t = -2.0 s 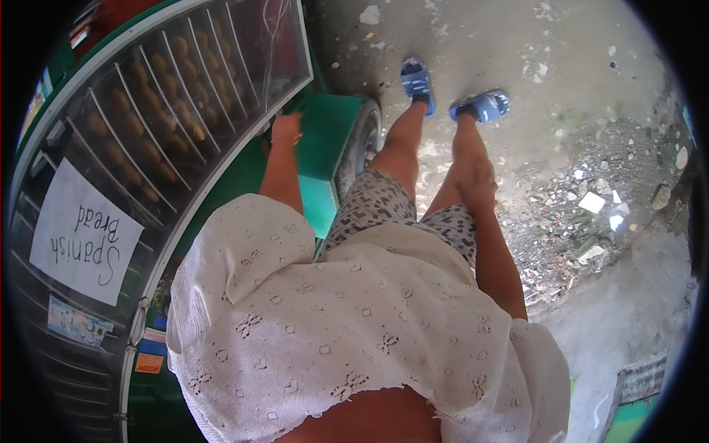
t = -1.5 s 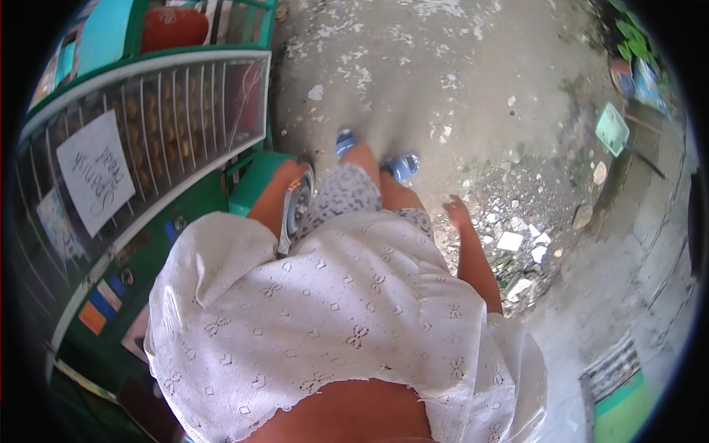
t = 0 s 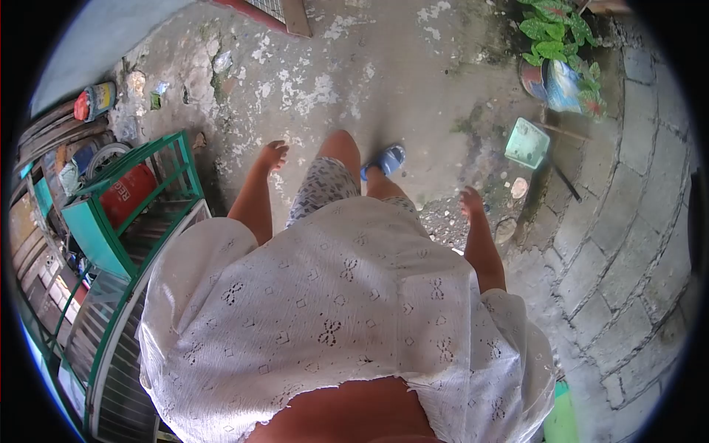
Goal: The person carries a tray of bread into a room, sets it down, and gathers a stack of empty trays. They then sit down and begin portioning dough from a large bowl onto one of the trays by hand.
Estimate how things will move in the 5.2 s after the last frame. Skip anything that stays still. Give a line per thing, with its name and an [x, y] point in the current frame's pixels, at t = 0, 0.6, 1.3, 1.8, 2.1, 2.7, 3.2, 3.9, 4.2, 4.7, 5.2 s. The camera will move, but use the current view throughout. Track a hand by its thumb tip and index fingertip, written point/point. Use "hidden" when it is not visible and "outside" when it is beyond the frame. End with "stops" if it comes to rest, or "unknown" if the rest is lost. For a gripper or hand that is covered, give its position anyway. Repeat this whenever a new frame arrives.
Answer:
left hand: [287, 146]/[282, 140] outside outside unknown
right hand: [459, 190]/[462, 185] outside outside unknown

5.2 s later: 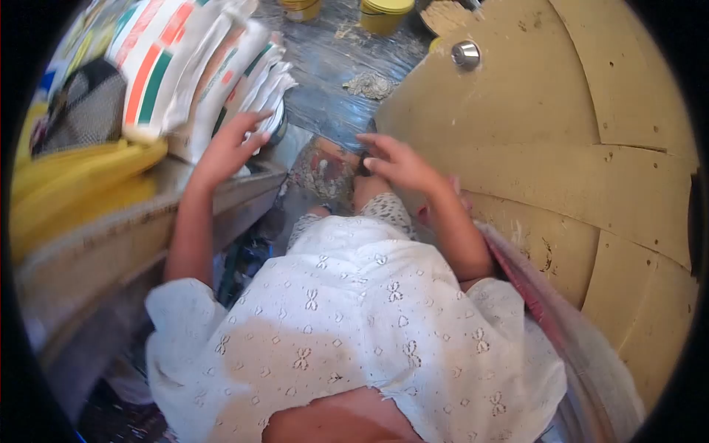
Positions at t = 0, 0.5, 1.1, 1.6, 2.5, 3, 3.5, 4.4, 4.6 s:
left hand: [269, 139]/[275, 116] [282, 151]/[289, 121] [302, 167]/[305, 148] [321, 211]/[326, 193] [371, 428]/[379, 413] [370, 428]/[376, 418] [354, 432]/[364, 423] outside outside
right hand: [369, 162]/[363, 135] [388, 229]/[391, 187] [429, 257]/[431, 216] [479, 334]/[449, 291] [359, 422]/[377, 411] [354, 426]/[371, 420] [354, 428]/[362, 422] outside outside

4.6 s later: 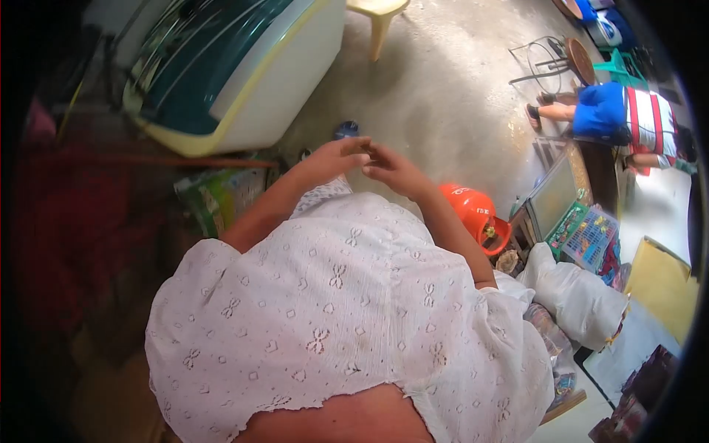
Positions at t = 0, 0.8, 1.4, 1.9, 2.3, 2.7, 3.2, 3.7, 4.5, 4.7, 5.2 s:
left hand: [364, 160]/[366, 144] [468, 48]/[462, 47] [507, 33]/[500, 34] outside outside [528, 7]/[521, 10] outside outside outside stops
right hand: [365, 171]/[364, 148] [465, 66]/[461, 59] [512, 49]/[506, 44] [514, 14]/[508, 13] [515, 13]/[510, 14] [533, 27]/[528, 28] [521, 23]/[515, 24] [512, 6]/[506, 6] [518, 31]/[514, 34] [514, 31]/[510, 34] [512, 31]/[507, 33]

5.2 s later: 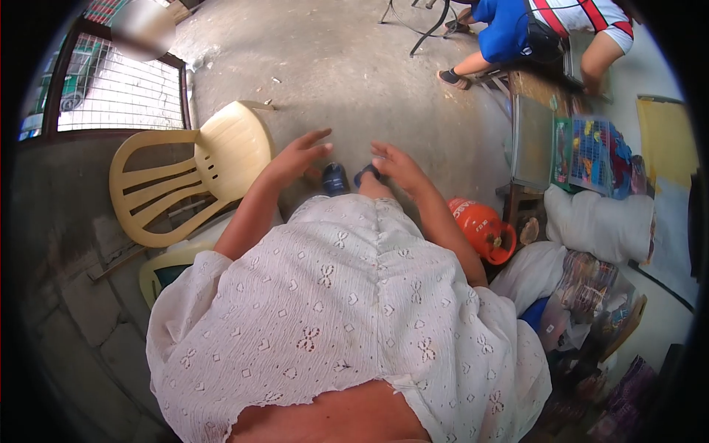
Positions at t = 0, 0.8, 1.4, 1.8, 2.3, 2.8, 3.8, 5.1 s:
stack of metal baking trays: hidden hidden [536, 131] [536, 131] [536, 131] [530, 141] [514, 129] [463, 287]
left hand: [331, 145]/[330, 133] [403, 173]/[396, 159] [477, 245]/[472, 231] [507, 198]/[498, 190] [534, 194]/[525, 190] [550, 132]/[546, 124] [546, 98]/[529, 93] [523, 285]/[511, 275]
right hand: [376, 161]/[373, 145] [427, 194]/[428, 179] [458, 259]/[459, 246] [492, 235]/[490, 228] [517, 199]/[510, 196] [519, 169]/[500, 171] [509, 160]/[499, 153] [393, 298]/[380, 284]

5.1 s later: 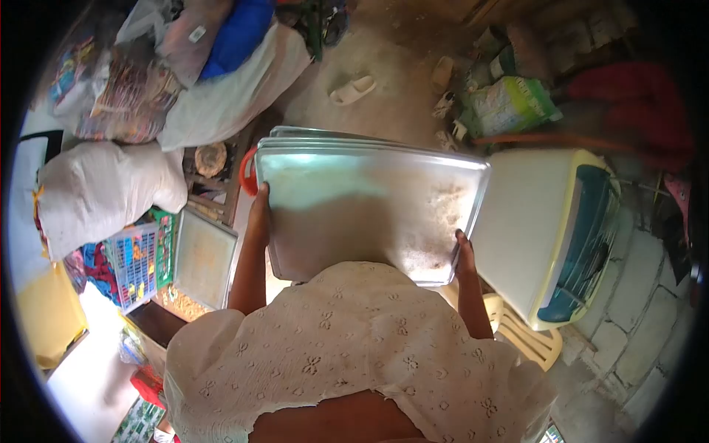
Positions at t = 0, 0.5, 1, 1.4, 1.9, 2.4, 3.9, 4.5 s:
stack of metal baking trays: [369, 210] [438, 38] outside outside outside outside hidden hidden
left hand: [260, 183]/[273, 181] outside/[356, 10] outside outside outside outside unknown
right hand: [458, 233]/[453, 229] [512, 110]/[502, 118] outside outside outside outside outside unknown

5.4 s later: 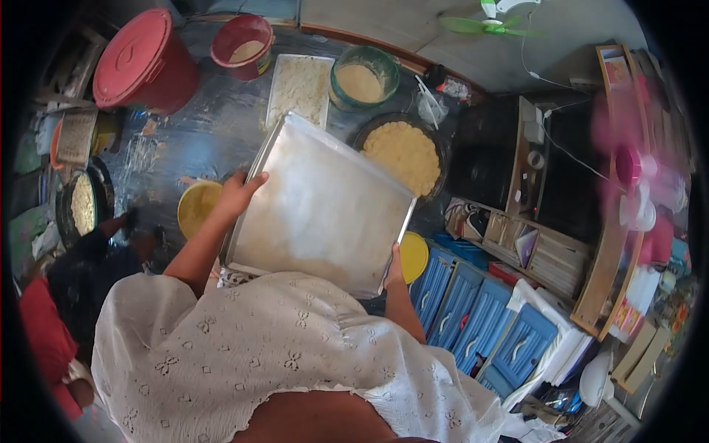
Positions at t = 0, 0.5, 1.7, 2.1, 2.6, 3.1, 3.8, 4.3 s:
stack of metal baking trays: [323, 208] [353, 106] [370, 98] stops
yellow bucket with pale yellow lid: [313, 200] [313, 200] [322, 184] [311, 225] [315, 223] [324, 233] stops
left hand: [264, 175]/[250, 176] [309, 69]/[298, 80] [326, 153]/[325, 140] [315, 216]/[317, 211] [342, 185]/[338, 174] [376, 193]/[380, 184] [362, 222]/[367, 215] [396, 179]/[397, 171]
right hand: [398, 244]/[381, 242] [410, 138]/[396, 145] [330, 203]/[341, 202] [321, 252]/[320, 251] [322, 253]/[319, 251] [371, 235]/[380, 225] [374, 248]/[382, 245] [317, 225]/[314, 221]

